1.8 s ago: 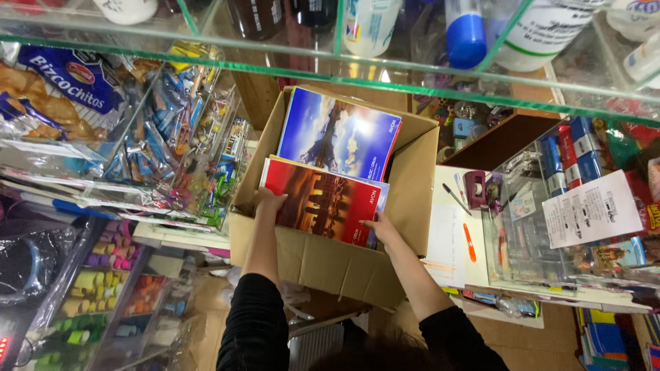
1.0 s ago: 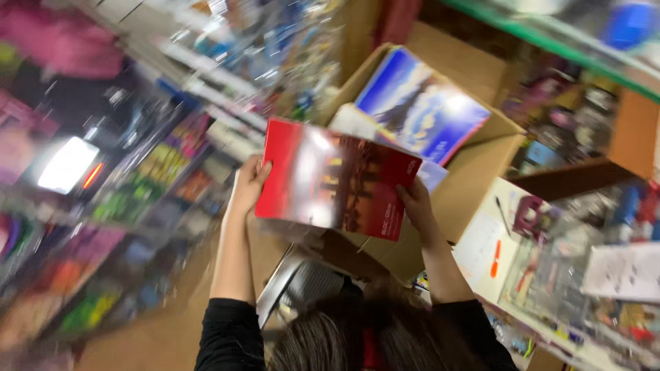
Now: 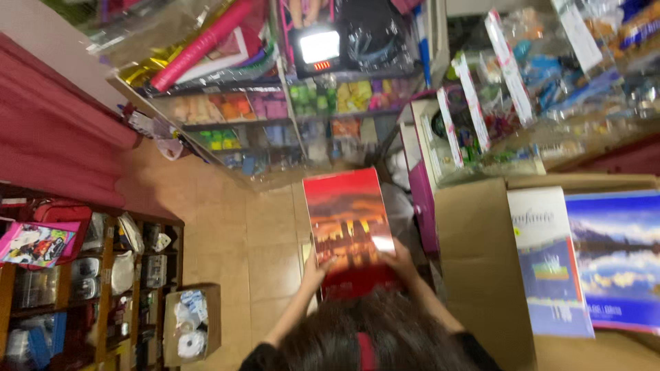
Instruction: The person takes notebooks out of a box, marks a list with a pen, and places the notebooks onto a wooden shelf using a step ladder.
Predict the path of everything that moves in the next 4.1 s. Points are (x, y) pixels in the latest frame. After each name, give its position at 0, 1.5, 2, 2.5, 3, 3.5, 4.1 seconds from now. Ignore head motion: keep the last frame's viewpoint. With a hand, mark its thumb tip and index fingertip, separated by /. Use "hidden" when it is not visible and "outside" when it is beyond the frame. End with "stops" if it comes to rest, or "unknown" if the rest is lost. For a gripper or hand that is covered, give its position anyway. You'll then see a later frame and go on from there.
red notepad with sunset skyline cover: (349, 233) (353, 229) (356, 238) (354, 228) (356, 302) (423, 368) outside
left hand: (340, 259)/(327, 240) (336, 254)/(327, 237) (341, 270)/(329, 252) (338, 255)/(331, 245) (343, 325)/(335, 315) (390, 370)/(396, 358) outside
right hand: (373, 254)/(379, 248) (389, 254)/(393, 240) (380, 275)/(384, 261) (379, 255)/(386, 240) (397, 342)/(400, 336) outside outside

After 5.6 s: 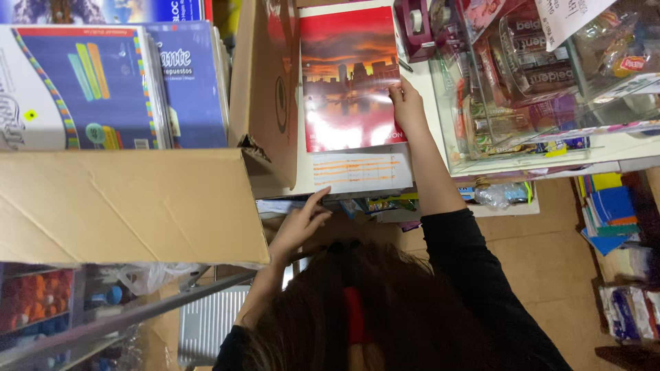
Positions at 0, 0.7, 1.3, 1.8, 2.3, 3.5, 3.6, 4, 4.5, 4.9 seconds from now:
orange highlighter pen: (412, 111) (412, 111) (429, 144) (369, 210) (350, 208) (385, 188) (414, 169) (426, 141) (431, 168) (435, 167)
left hand: (327, 213)/(329, 187) (328, 214)/(333, 189) (325, 207)/(334, 195) (349, 223)/(351, 219) (339, 224)/(335, 222) (353, 214)/(353, 206) (343, 202)/(342, 194) (337, 202)/(343, 189) (336, 197)/(343, 191) (337, 194)/(349, 190)
right hand: (388, 83)/(391, 74) (423, 125)/(429, 105) (413, 164)/(437, 137) (355, 219)/(365, 212) (375, 137)/(367, 123) (413, 176)/(404, 179) (442, 166)/(430, 168) (428, 162)/(427, 155) (453, 170)/(449, 165) (451, 170)/(452, 165)

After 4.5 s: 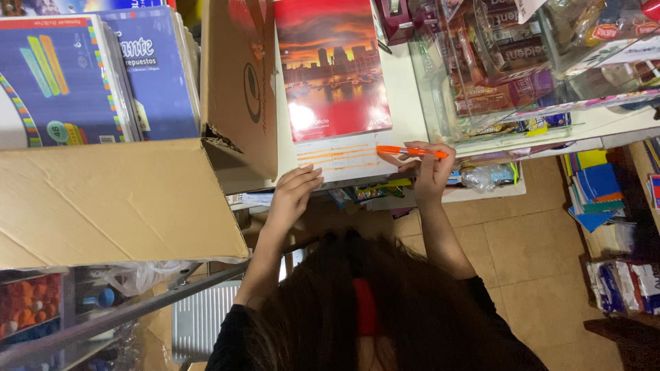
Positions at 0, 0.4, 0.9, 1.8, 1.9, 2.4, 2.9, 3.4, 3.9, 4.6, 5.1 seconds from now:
orange highlighter pen: (411, 151) (416, 150) (411, 149) (394, 191) (399, 193) (420, 210) (424, 207) (362, 148) (357, 145) (416, 133) (418, 127)
left hand: (317, 186)/(324, 179) (318, 183)/(331, 178) (320, 185)/(327, 177) (361, 197)/(358, 195) (369, 200)/(367, 205) (380, 217)/(357, 221) (387, 206)/(362, 212) (338, 155)/(344, 143) (331, 157)/(326, 159) (347, 157)/(338, 151) (346, 155)/(336, 150)
right hand: (433, 152)/(429, 147) (431, 152)/(433, 147) (421, 150)/(425, 145) (360, 185)/(371, 190) (363, 194)/(377, 198) (374, 211)/(386, 217) (388, 204)/(398, 209) (341, 152)/(349, 147) (333, 155)/(339, 147) (388, 134)/(393, 128) (388, 132)/(394, 126)

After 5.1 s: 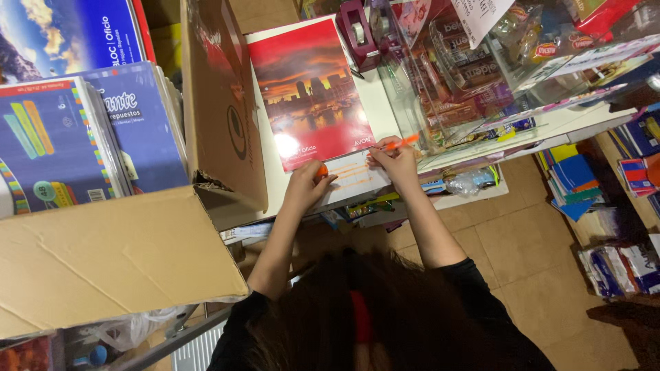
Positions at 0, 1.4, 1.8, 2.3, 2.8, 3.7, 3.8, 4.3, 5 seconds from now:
orange highlighter pen: (398, 144) (396, 154) (403, 152) (360, 155) (346, 159) (379, 105) hidden hidden hidden
left hand: (334, 178)/(324, 174) (333, 179)/(324, 176) (333, 179)/(324, 176) (326, 172)/(329, 160) (323, 173)/(330, 164) (281, 155)/(277, 142) (275, 155)/(275, 141) (279, 155)/(278, 142) (288, 159)/(277, 144)
right hand: (371, 152)/(376, 146) (370, 158)/(373, 154) (377, 151)/(383, 148) (349, 151)/(349, 148) (333, 161)/(336, 160) (345, 126)/(363, 103) (348, 114)/(367, 97) (340, 99)/(348, 94) (354, 114)/(355, 93)

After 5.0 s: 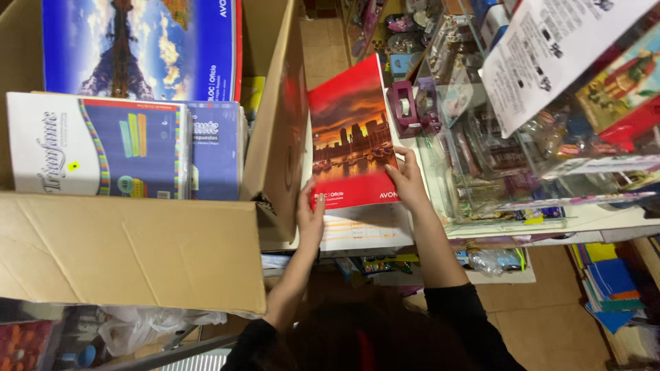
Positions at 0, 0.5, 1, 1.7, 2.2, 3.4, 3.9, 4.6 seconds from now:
red notepad with sunset skyline cover: (351, 138) (374, 178) (259, 319) outside outside outside outside outside
metal step ladder: (198, 361) (198, 361) (198, 361) (198, 361) outside outside outside outside
left hand: (321, 196)/(314, 181) (312, 268)/(302, 242) outside outside outside outside outside outside
right hand: (386, 168)/(390, 151) (430, 227)/(433, 208) (331, 289)/(325, 272) outside outside outside outside outside

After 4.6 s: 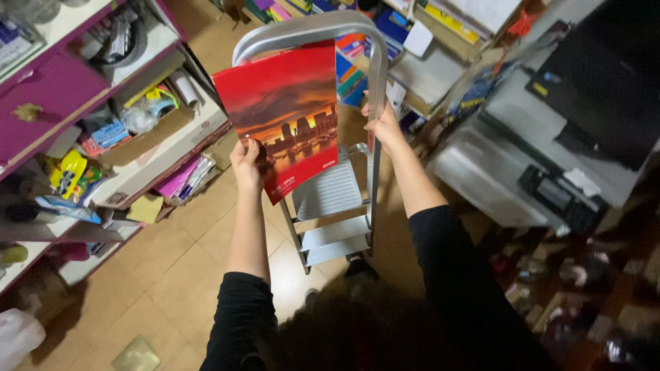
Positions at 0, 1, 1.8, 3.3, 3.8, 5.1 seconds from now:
red notepad with sunset skyline cover: (288, 118) (309, 61) (328, 44) outside outside outside
metal step ladder: (328, 188) (352, 104) (374, 84) (351, 43) stops
left hand: (250, 137)/(255, 144) (281, 76)/(283, 76) (305, 65)/(309, 69) outside outside outside
right hand: (364, 127)/(367, 92) (374, 38)/(367, 15) (384, 7)/outside outside outside outside

